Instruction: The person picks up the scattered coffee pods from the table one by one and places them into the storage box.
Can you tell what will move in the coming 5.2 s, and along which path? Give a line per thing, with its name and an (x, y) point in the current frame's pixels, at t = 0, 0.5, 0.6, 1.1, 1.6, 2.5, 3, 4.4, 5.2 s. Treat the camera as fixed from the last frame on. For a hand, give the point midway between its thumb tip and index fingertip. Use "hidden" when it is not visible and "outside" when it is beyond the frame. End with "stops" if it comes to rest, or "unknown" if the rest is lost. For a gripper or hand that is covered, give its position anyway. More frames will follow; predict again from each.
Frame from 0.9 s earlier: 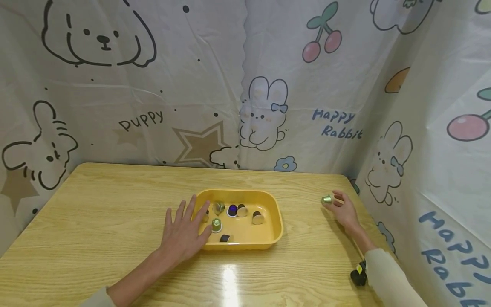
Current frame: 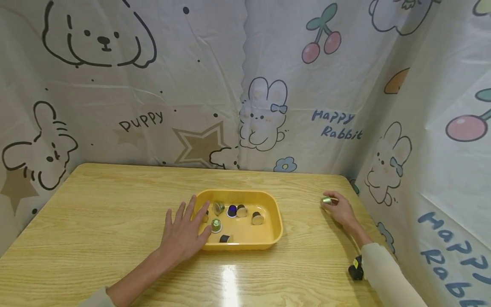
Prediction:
green metallic coffee pod: (327, 200) (327, 201) (325, 199) (308, 195) (290, 198) (256, 217) (249, 222) (243, 230) (243, 229)
right hand: (321, 197) (320, 197) (319, 197) (303, 194) (285, 198) (252, 218) (246, 223) (239, 233) (239, 232)

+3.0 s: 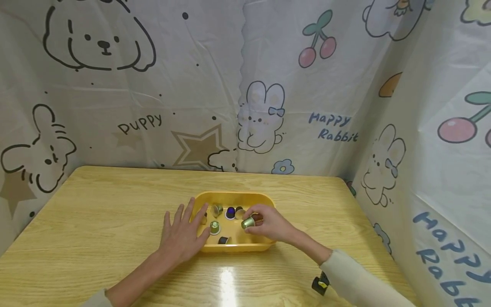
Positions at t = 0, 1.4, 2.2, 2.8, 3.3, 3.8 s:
green metallic coffee pod: (248, 223) (242, 231) stops
right hand: (244, 224) (237, 235) (237, 234) (238, 232) (238, 232) (243, 221)

